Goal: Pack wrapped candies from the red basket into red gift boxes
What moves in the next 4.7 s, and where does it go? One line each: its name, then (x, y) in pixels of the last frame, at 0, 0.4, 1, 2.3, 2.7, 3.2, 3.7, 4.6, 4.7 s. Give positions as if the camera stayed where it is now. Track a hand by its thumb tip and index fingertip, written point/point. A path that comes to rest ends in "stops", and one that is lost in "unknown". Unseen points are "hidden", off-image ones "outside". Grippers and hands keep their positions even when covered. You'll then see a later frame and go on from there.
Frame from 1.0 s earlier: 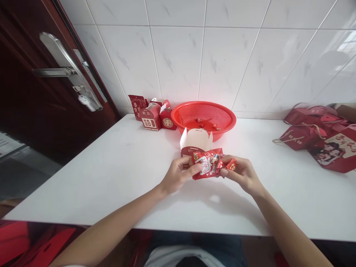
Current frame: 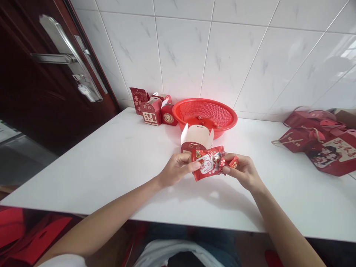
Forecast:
small dark red wrapped candy: (222, 163) (221, 163) (223, 171) stops
left hand: (202, 163)/(197, 172) (205, 166)/(204, 171) (206, 169)/(207, 173) (206, 170)/(204, 177) (206, 170)/(200, 178) (204, 175)/(203, 179) (204, 175)/(205, 178) (206, 179)/(207, 181) (206, 179)/(208, 181)
right hand: (221, 167)/(220, 167) (220, 168)/(219, 169) (225, 176)/(224, 175) (225, 176)/(224, 176) (225, 173)/(225, 175) (225, 172)/(225, 174) (224, 171)/(225, 175) (223, 174)/(222, 176) (223, 174)/(222, 176)

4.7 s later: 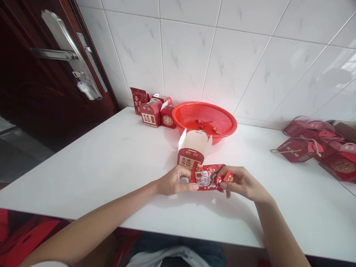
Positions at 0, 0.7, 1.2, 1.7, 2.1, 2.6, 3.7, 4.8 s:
small bright red wrapped candy: (229, 177) (228, 177) (230, 175) (230, 174) (229, 171) (227, 170) (229, 168) (227, 173)
small dark red wrapped candy: (219, 180) (218, 180) (220, 177) (220, 176) (219, 173) (217, 174) (221, 171) (221, 178)
right hand: (219, 185)/(219, 186) (219, 184)/(219, 186) (221, 182)/(221, 185) (221, 179)/(224, 184) (219, 176)/(220, 181) (217, 175)/(217, 179) (221, 173)/(223, 176) (225, 183)/(224, 180)

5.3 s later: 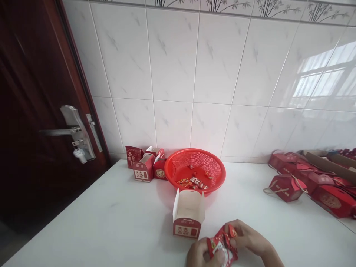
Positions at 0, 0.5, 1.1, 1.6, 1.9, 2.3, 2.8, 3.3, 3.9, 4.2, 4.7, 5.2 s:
large red snack packet with cartoon print: (222, 248) (221, 250) (221, 251) (222, 254) (223, 252) (220, 241) (224, 242) (222, 222) (220, 219) stops
small bright red wrapped candy: (233, 232) (232, 232) (231, 231) (232, 231) (232, 229) (230, 225) (232, 226) (233, 215) (231, 213) (230, 213) (229, 211) (227, 209)
open red gift box with white interior: (189, 214) (189, 214) (189, 214) (189, 214) (189, 214) (189, 214) (189, 214) (189, 214) (190, 217) (190, 219) (196, 220) (195, 219)
right hand: (230, 247)/(231, 243) (233, 248)/(232, 245) (231, 245)/(229, 243) (232, 244)/(231, 242) (232, 241)/(231, 241) (229, 237)/(228, 237) (231, 237)/(231, 237) (228, 216)/(230, 220) (226, 215)/(233, 220) (226, 216)/(230, 219) (225, 212)/(228, 218) (220, 207)/(219, 212)

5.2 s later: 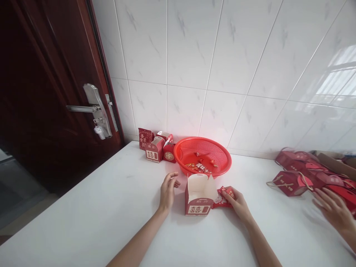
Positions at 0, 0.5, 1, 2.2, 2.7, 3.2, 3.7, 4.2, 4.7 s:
left hand: (176, 176)/(178, 176) (182, 181)/(183, 180) (182, 182)/(184, 180) (183, 178)/(183, 179) stops
right hand: (222, 189)/(221, 195) (220, 188)/(220, 190) (221, 189)/(221, 185) (234, 192)/(231, 188) (233, 193)/(228, 187) (234, 194)/(229, 187) (231, 191)/(227, 187) (223, 192)/(221, 189) (225, 194)/(224, 191)

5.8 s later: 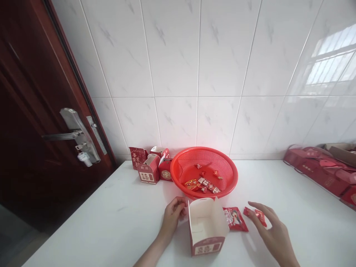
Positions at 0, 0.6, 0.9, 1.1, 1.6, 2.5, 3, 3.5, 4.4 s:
large red snack packet with cartoon print: (234, 220) (234, 220) (232, 218) (233, 220) (255, 210) (206, 207) (207, 225) (210, 241) (205, 242)
left hand: (185, 204)/(186, 204) (185, 204)/(186, 203) (186, 203)/(186, 202) (186, 204)/(187, 202) (188, 205)/(189, 204) (201, 227)/(205, 203) (201, 250)/(202, 195) stops
right hand: (250, 211)/(247, 205) (233, 225)/(233, 201) (229, 231)/(228, 201) (231, 230)/(229, 208) (252, 213)/(249, 206) (211, 221)/(204, 204) (220, 230)/(201, 215) (217, 236)/(210, 235) (213, 242)/(212, 246)

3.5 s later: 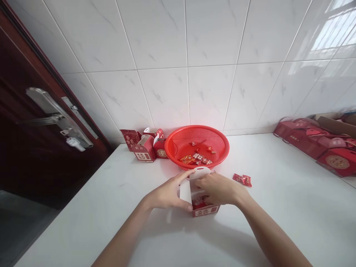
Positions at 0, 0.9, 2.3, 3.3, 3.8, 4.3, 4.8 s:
small bright red wrapped candy: (246, 180) (246, 180) (243, 180) (199, 163) (209, 189) stops
small dark red wrapped candy: (238, 178) (238, 178) (232, 174) (219, 150) (218, 162) (210, 168) (206, 165)
open red gift box with white interior: (201, 194) (203, 194) (209, 195) stops
left hand: (194, 210)/(197, 169) (194, 209)/(196, 169) (193, 180)/(194, 167) (204, 164)/(208, 160) (209, 179)/(216, 173) (203, 167)/(207, 158) (204, 165)/(209, 159)
right hand: (208, 198)/(202, 197) (205, 202)/(204, 205) (235, 180)/(236, 174) (216, 160)/(222, 153) (217, 171)/(218, 164) (213, 175)/(211, 169) (209, 168)/(210, 161)

